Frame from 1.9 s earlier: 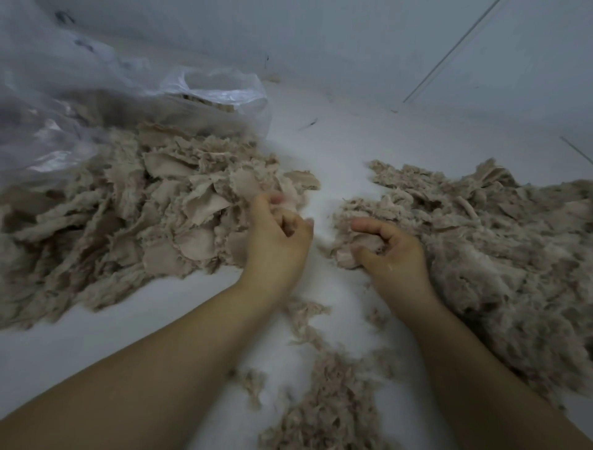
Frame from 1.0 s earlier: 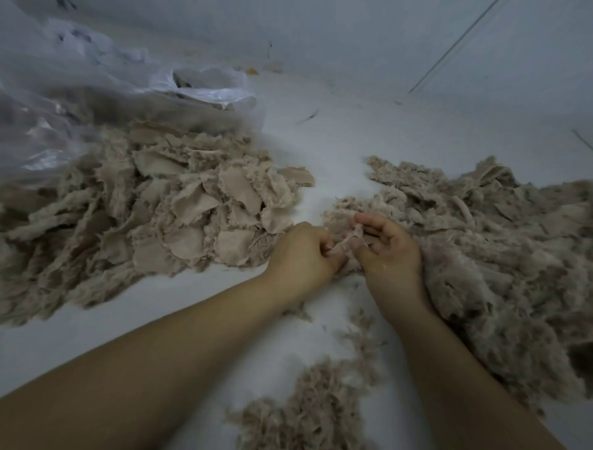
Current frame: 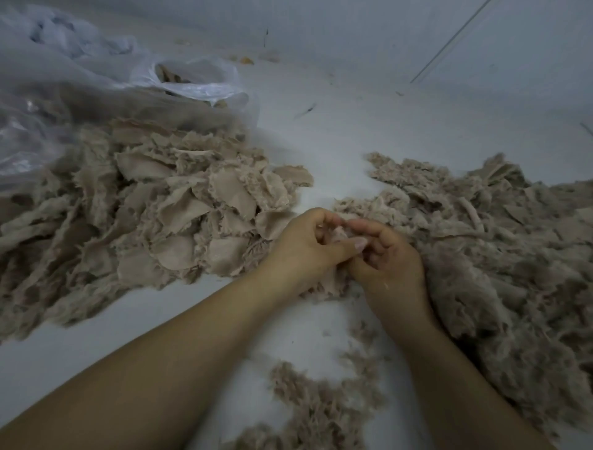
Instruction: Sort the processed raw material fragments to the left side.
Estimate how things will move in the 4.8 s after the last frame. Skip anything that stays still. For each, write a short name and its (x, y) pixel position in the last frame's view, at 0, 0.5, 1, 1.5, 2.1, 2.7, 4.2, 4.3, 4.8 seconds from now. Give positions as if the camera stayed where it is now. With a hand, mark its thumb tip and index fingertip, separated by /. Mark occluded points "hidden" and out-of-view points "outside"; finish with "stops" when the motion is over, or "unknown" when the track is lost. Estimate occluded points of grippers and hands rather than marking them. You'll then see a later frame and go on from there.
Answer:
small beige fabric scrap: (339, 238) (349, 244) (361, 250) (348, 253) hidden hidden hidden hidden hidden
frayed beige fabric scrap: hidden hidden hidden hidden (342, 238) (344, 235) (360, 240) (361, 239) (354, 249)
left hand: (358, 241)/(346, 233) (350, 252)/(332, 245) (335, 299)/(322, 308) (347, 248)/(332, 273) (333, 242)/(336, 216) (328, 221)/(332, 234) (362, 308)/(349, 318) (365, 302)/(357, 313) (346, 239)/(357, 239)
right hand: (345, 247)/(349, 226) (358, 239)/(355, 229) (376, 234)/(367, 231) (365, 232)/(353, 246) (374, 230)/(355, 237) (358, 237)/(350, 224) (387, 231)/(379, 237) (386, 231)/(378, 232) (365, 232)/(360, 241)

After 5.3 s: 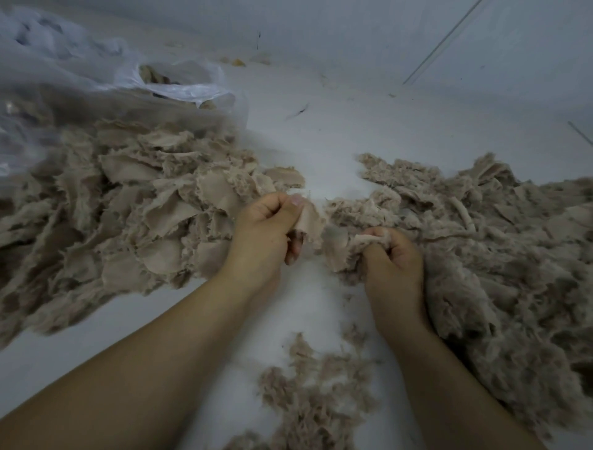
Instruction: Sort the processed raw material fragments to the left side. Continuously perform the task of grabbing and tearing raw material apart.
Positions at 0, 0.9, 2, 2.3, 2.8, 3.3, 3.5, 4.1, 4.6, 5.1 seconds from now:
rounded beige fabric scrap: hidden (342, 242) (341, 237) (350, 240) (359, 241) (345, 240) (257, 139) hidden hidden hidden
frayed beige fabric scrap: hidden hidden hidden hidden hidden hidden (313, 272) (324, 242) (324, 233) (344, 237)
left hand: (296, 199)/(302, 218) (341, 238)/(340, 221) (328, 228)/(332, 225) (330, 243)/(331, 231) (330, 247)/(338, 255) (331, 222)/(332, 247) (279, 186)/(266, 159) (317, 226)/(312, 231) (302, 213)/(307, 215) (332, 229)/(334, 218)
right hand: (366, 245)/(356, 246) (342, 245)/(332, 234) (340, 249)/(330, 247) (358, 231)/(347, 254) (367, 225)/(358, 256) (369, 224)/(350, 265) (379, 225)/(348, 256) (326, 243)/(322, 249) (337, 242)/(333, 252) (359, 228)/(329, 251)

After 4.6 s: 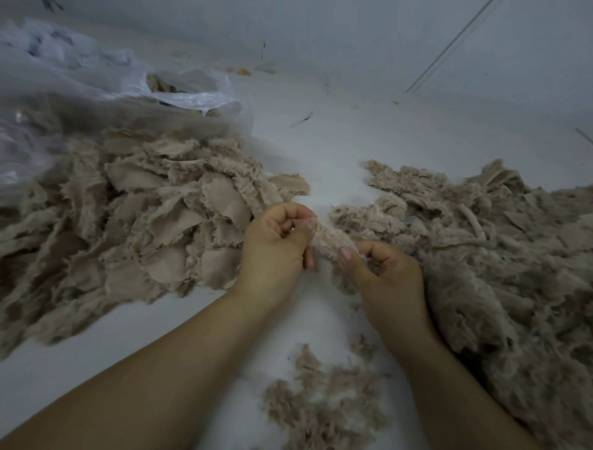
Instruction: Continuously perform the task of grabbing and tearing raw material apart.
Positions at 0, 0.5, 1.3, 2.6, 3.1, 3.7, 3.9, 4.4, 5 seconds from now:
frayed beige fabric scrap: (331, 241) (351, 246) (342, 259) hidden hidden hidden hidden hidden hidden
rounded beige fabric scrap: hidden hidden hidden hidden (338, 238) (340, 247) (346, 244) (342, 247) (204, 149)
left hand: (308, 220)/(313, 223) (339, 236)/(341, 226) (329, 238)/(331, 239) (344, 271)/(334, 256) (340, 242)/(344, 253) (320, 243)/(341, 229) (315, 238)/(340, 224) (329, 236)/(330, 251) (329, 249)/(327, 219)
right hand: (344, 250)/(340, 261) (366, 235)/(335, 259) (346, 244)/(345, 279) (382, 235)/(360, 249) (349, 257)/(334, 237) (353, 237)/(337, 253) (349, 245)/(340, 257) (346, 252)/(347, 273) (379, 235)/(357, 251)

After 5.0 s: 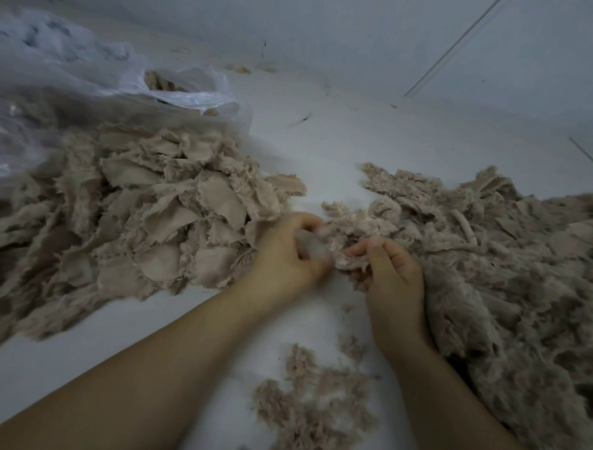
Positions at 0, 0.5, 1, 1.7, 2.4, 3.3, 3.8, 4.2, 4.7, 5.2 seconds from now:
flat beige fabric scrap: (341, 243) (336, 242) (317, 242) (309, 236) (322, 260) (329, 248) (334, 243) (342, 241) (329, 252) (309, 242)
left hand: (323, 251)/(322, 221) (328, 240)/(334, 243) (302, 218)/(289, 236) (292, 214)/(283, 225) (319, 238)/(322, 234) (319, 233)/(311, 244) (333, 262)/(312, 258) (327, 250)/(311, 254) (331, 249)/(338, 246) (315, 225)/(316, 231)
right hand: (373, 238)/(351, 253) (353, 240)/(325, 249) (342, 243)/(347, 251) (377, 237)/(369, 267) (360, 237)/(364, 275) (346, 243)/(351, 268) (355, 238)/(357, 264) (362, 235)/(362, 265) (367, 236)/(335, 254) (353, 239)/(354, 273)

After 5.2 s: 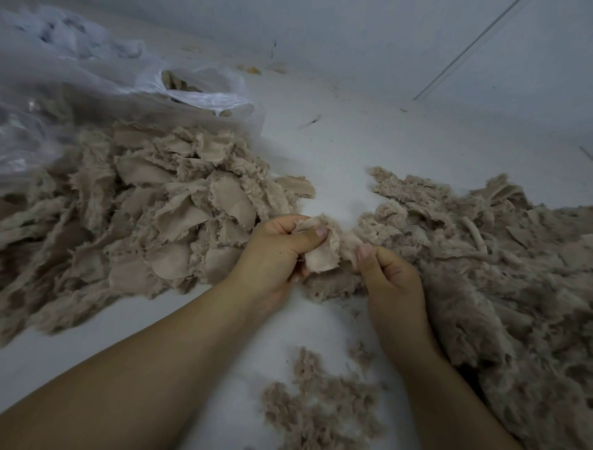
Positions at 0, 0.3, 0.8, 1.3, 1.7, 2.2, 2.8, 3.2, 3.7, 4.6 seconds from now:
flat beige fabric scrap: (320, 246) (246, 164) (217, 149) stops
ragged beige fabric scrap: hidden (332, 273) (332, 273) (332, 273) (332, 273) (336, 258) (335, 242) (338, 243) (324, 252) (345, 266)
pile of flat beige fabric scraps: (137, 216) (137, 216) (137, 216) (112, 212) (116, 211) (130, 216) stops
left hand: (325, 229)/(326, 234) (269, 178)/(253, 174) (298, 209)/(298, 210) (259, 232)/(259, 235) (244, 246)/(254, 242) (328, 260)/(322, 263) (298, 221)/(304, 224) (324, 235)/(331, 240) (311, 218)/(314, 226) (328, 263)/(348, 255)
right hand: (363, 244)/(363, 278) (368, 245)/(366, 278) (371, 244)/(357, 272) (371, 246)/(354, 269) (363, 246)/(349, 264) (341, 257)/(337, 241) (378, 248)/(371, 254) (338, 261)/(351, 226) (342, 258)/(338, 273) (352, 248)/(355, 284)

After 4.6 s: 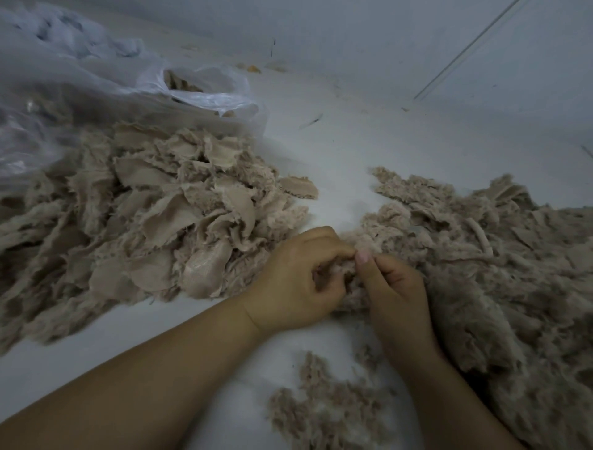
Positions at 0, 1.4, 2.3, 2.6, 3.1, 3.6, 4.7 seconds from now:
ragged beige fabric scrap: (350, 269) (356, 258) (356, 255) (345, 239) hidden hidden hidden
frayed beige fabric scrap: hidden hidden hidden (356, 295) (355, 267) (343, 254) (341, 255)
left hand: (334, 266)/(354, 258) (326, 213)/(324, 251) (355, 261)/(340, 278) (331, 235)/(326, 250) (340, 268)/(340, 269) (330, 230)/(334, 252) (317, 241)/(316, 227)
right hand: (358, 250)/(360, 286) (372, 247)/(362, 281) (371, 246)/(352, 282) (389, 249)/(351, 273) (378, 263)/(367, 250) (353, 253)/(349, 273) (360, 256)/(370, 238)

